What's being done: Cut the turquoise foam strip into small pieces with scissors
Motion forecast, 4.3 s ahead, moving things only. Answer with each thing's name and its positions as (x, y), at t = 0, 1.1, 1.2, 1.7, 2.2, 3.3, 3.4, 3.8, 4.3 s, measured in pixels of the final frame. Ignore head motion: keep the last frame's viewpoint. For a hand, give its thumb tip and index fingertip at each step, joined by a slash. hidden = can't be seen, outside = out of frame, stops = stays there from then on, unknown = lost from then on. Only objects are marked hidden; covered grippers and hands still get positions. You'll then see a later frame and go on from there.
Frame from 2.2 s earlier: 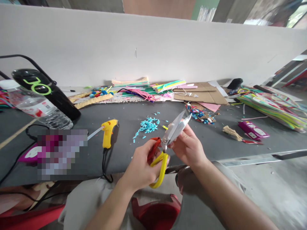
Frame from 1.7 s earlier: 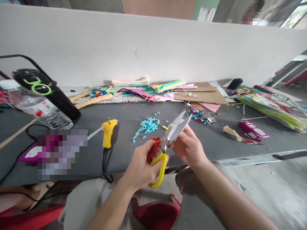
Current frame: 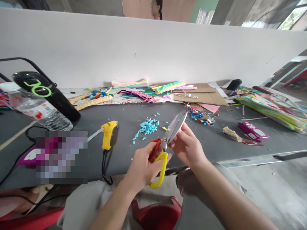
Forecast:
scissors with red and yellow handles: (165, 141) (165, 141) (165, 141) (164, 141) (155, 139) (133, 130) (133, 130) (127, 129) (134, 127)
small turquoise foam piece: hidden hidden hidden hidden (175, 123) (157, 143) (156, 144) (155, 145) (169, 131)
left hand: (167, 160)/(163, 154) (166, 160)/(161, 154) (165, 160)/(161, 155) (163, 158)/(160, 159) (166, 153)/(160, 150) (156, 142)/(148, 136) (156, 143)/(148, 136) (151, 138)/(143, 134) (149, 138)/(142, 135)
right hand: (176, 128)/(177, 132) (175, 128)/(177, 132) (175, 128)/(177, 132) (175, 127)/(177, 133) (174, 126)/(176, 133) (158, 146)/(160, 150) (158, 147)/(158, 151) (158, 147)/(160, 152) (172, 134)/(175, 139)

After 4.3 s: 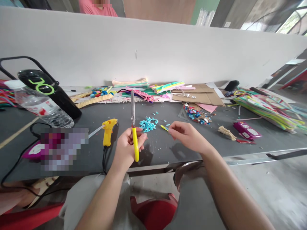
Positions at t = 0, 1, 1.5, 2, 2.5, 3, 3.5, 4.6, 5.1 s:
scissors with red and yellow handles: (134, 125) (127, 107) (130, 108) (132, 109) (130, 110) (133, 110) (132, 110) (136, 117) (134, 116)
small turquoise foam piece: (167, 129) (161, 137) (160, 137) hidden hidden hidden hidden hidden hidden
small turquoise foam piece: hidden hidden hidden hidden hidden hidden (149, 126) (158, 127) (155, 129)
left hand: (148, 135)/(142, 133) (135, 122)/(129, 116) (135, 122)/(130, 117) (138, 123)/(133, 118) (136, 123)/(131, 117) (138, 123)/(134, 118) (138, 123)/(132, 118) (158, 131)/(149, 124) (155, 129)/(147, 124)
right hand: (169, 131)/(172, 137) (165, 137)/(165, 139) (161, 132)/(161, 133) (157, 129)/(154, 129) (161, 133)/(155, 131) (148, 132)/(146, 131) (148, 126)/(151, 130) (160, 125)/(161, 131) (155, 136)/(156, 134)

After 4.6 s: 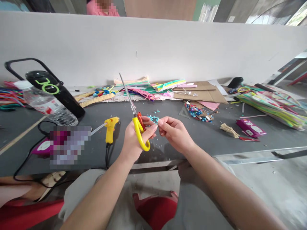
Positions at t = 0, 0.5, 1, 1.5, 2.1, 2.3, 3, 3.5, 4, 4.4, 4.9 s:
scissors with red and yellow handles: (135, 114) (134, 112) (136, 111) (156, 124) (162, 127) (162, 126) (164, 127) (163, 127) stops
small turquoise foam piece: (157, 123) (154, 126) (155, 125) (166, 115) hidden hidden hidden hidden hidden hidden hidden
left hand: (156, 127)/(149, 121) (154, 125)/(147, 120) (155, 125)/(148, 121) (169, 143)/(160, 129) (168, 148)/(161, 136) (172, 150)/(160, 133) (166, 145)/(160, 136) (165, 144)/(160, 137) (163, 144)/(159, 138) (162, 144)/(158, 139) (160, 143)/(156, 140)
right hand: (159, 121)/(160, 127) (154, 132)/(155, 130) (156, 129)/(157, 131) (166, 118)/(164, 119) (170, 117)/(171, 119) (171, 116)/(172, 118) (171, 117)/(171, 119) (170, 118)/(168, 119) stops

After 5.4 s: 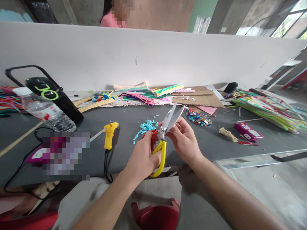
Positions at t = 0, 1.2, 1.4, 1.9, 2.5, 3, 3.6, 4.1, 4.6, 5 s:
scissors with red and yellow handles: (162, 132) (163, 134) (163, 134) (162, 134) (157, 133) (138, 122) (135, 120) (141, 122) (139, 121) (135, 120)
small turquoise foam piece: hidden hidden hidden hidden (169, 122) (159, 136) (156, 137) (159, 138) (158, 138) (156, 135)
left hand: (161, 149)/(158, 145) (168, 150)/(160, 144) (164, 149)/(158, 145) (162, 148)/(159, 145) (164, 143)/(158, 143) (159, 136)/(150, 131) (156, 135)/(150, 131) (158, 138)/(154, 135) (157, 137)/(153, 134) (155, 134)/(149, 132)
right hand: (171, 124)/(169, 126) (172, 123)/(169, 125) (172, 124)/(169, 126) (172, 123)/(170, 125) (167, 127)/(169, 128) (159, 141)/(159, 142) (157, 145)/(153, 134) (157, 146)/(156, 138) (157, 146)/(157, 135) (157, 138)/(157, 145)

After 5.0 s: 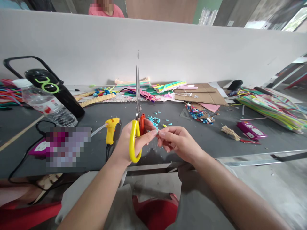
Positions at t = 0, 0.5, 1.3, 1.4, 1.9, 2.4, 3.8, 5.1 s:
scissors with red and yellow handles: (138, 115) (140, 116) (168, 128) (170, 129) (172, 131) stops
left hand: (158, 130)/(151, 127) (159, 129)/(150, 128) (175, 147)/(170, 138) (178, 150)/(171, 143) (175, 152)/(170, 145) (175, 152)/(170, 146) stops
right hand: (160, 133)/(159, 141) (159, 131)/(158, 139) (176, 119)/(174, 122) (177, 118)/(175, 121) (179, 118)/(179, 118) (179, 119)/(177, 117) (179, 119)/(177, 118) (180, 119)/(179, 118)

